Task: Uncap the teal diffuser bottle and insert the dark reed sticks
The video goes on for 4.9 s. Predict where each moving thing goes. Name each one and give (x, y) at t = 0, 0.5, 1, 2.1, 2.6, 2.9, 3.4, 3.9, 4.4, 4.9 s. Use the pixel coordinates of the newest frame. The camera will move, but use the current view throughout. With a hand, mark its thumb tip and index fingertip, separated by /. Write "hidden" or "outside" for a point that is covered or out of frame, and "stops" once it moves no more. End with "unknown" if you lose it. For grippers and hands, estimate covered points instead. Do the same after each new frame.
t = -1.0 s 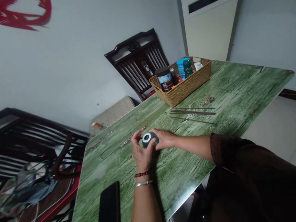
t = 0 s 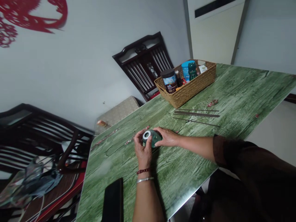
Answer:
silver ring cap: (147, 135) (146, 137) (146, 137) (146, 137) (146, 138) (146, 138) (146, 137) (140, 138) (134, 149) (134, 151)
left hand: (151, 137)/(144, 132) (151, 136)/(144, 133) (124, 162)/(132, 165) (139, 142)/(130, 137) (149, 141)/(145, 131) (151, 139)/(140, 132) (127, 144)/(128, 135) (145, 138)/(131, 135) (141, 146)/(136, 146) (156, 144)/(145, 133)
right hand: (156, 146)/(151, 131) (156, 145)/(152, 133) (159, 118)/(170, 128) (157, 149)/(157, 134) (152, 149)/(149, 134) (151, 150)/(148, 135) (151, 151)/(148, 135) (151, 151)/(149, 135) (151, 152)/(149, 135) (179, 127)/(179, 125)

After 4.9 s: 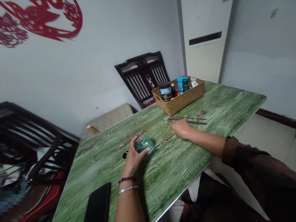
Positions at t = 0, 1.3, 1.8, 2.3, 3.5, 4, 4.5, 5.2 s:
teal glass diffuser bottle: (145, 144) (154, 136) stops
dark reed stick: hidden (144, 115) (138, 121) (138, 121) (138, 121) (138, 121) hidden hidden
dark reed stick: hidden hidden hidden hidden (148, 109) (140, 118) hidden hidden
left hand: (150, 147)/(139, 137) (162, 140)/(152, 131) stops
right hand: (172, 132)/(172, 131) (147, 121)/(146, 118) (175, 114)/(173, 115) (184, 121)/(183, 121) (144, 109)/(147, 108) (149, 126)/(148, 124) (184, 120)/(183, 121) (174, 117)/(173, 117)

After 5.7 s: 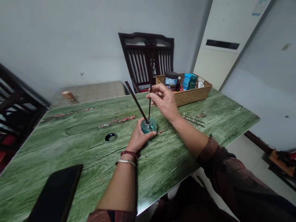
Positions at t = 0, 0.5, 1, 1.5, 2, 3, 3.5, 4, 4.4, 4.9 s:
dark reed stick: (151, 89) (143, 102) (138, 102) (138, 102) (138, 102) (138, 102) hidden hidden hidden hidden
dark reed stick: hidden hidden hidden hidden hidden (161, 81) (146, 97) hidden hidden hidden
dark reed stick: hidden hidden hidden hidden hidden hidden hidden hidden (184, 115) (170, 96)
right hand: (146, 92)/(149, 91) (144, 110)/(144, 107) (185, 115)/(184, 116) (182, 117)/(182, 117) (183, 118)/(183, 118) (153, 90)/(154, 90) (145, 109)/(146, 107) (182, 109)/(180, 110) (185, 119)/(185, 119) (168, 100)/(167, 97)

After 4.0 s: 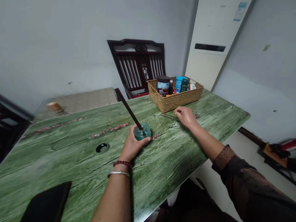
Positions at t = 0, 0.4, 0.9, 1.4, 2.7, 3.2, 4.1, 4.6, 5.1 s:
teal glass diffuser bottle: (142, 133) (143, 133) (143, 134) (142, 133) (142, 133) (142, 133) (141, 135) (129, 125) (130, 117)
dark reed stick: hidden (178, 118) (161, 101) (135, 106) hidden hidden hidden hidden hidden
dark reed stick: hidden hidden hidden (182, 120) (178, 124) (152, 97) hidden hidden hidden
left hand: (150, 138)/(140, 126) (151, 139)/(141, 127) (150, 139)/(141, 127) (151, 138)/(140, 127) (151, 138)/(141, 127) (151, 138)/(141, 127) (148, 138)/(138, 127) (135, 127)/(127, 119) (131, 119)/(120, 110)
right hand: (176, 113)/(174, 114) (180, 123)/(180, 122) (160, 105)/(159, 103) (137, 112)/(135, 110) (182, 122)/(182, 124) (146, 107)/(148, 105) (153, 125)/(152, 122) (151, 127)/(149, 124) (151, 128)/(150, 124)

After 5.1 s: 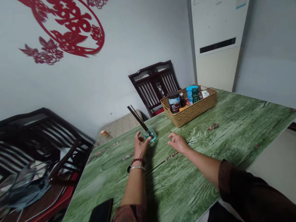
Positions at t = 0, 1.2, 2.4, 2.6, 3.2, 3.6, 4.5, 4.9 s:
teal glass diffuser bottle: (151, 136) (151, 136) (162, 160) stops
silver ring cap: (129, 169) (129, 169) (129, 169) (129, 169) (135, 166) (138, 154) (157, 154) (156, 154)
left hand: (151, 138)/(141, 131) (144, 158)/(138, 149) (168, 160)/(160, 148) (152, 159)/(146, 149) (140, 165)/(140, 160) (135, 156)/(136, 148) (162, 158)/(156, 150) (160, 158)/(155, 153)
right hand: (169, 143)/(168, 140) (166, 144)/(162, 132) (150, 149)/(151, 149) (149, 140)/(149, 145) (184, 138)/(185, 137) (193, 135)/(195, 132) (165, 169)/(159, 150) (161, 170)/(158, 151)

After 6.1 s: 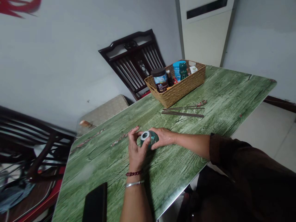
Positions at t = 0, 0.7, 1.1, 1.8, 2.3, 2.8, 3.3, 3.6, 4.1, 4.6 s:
teal glass diffuser bottle: (150, 139) (150, 140) (149, 140) (150, 139) (150, 140) (152, 146) (151, 142) (151, 142) (143, 135) (142, 140)
silver ring cap: (145, 136) (145, 137) (144, 137) (145, 136) (145, 137) (143, 140) (144, 139) (144, 139) (138, 132) (138, 132)
left hand: (148, 140)/(138, 128) (154, 140)/(143, 131) (152, 141)/(141, 131) (148, 140)/(140, 128) (148, 141)/(144, 129) (142, 145)/(143, 134) (149, 143)/(145, 134) (149, 140)/(146, 133) (137, 137)/(132, 130) (124, 155)/(127, 163)
right hand: (151, 151)/(147, 134) (151, 151)/(149, 136) (151, 152)/(148, 136) (151, 151)/(148, 135) (150, 152)/(148, 135) (151, 156)/(145, 140) (150, 154)/(148, 137) (150, 153)/(148, 137) (143, 147)/(142, 130) (160, 120)/(171, 125)

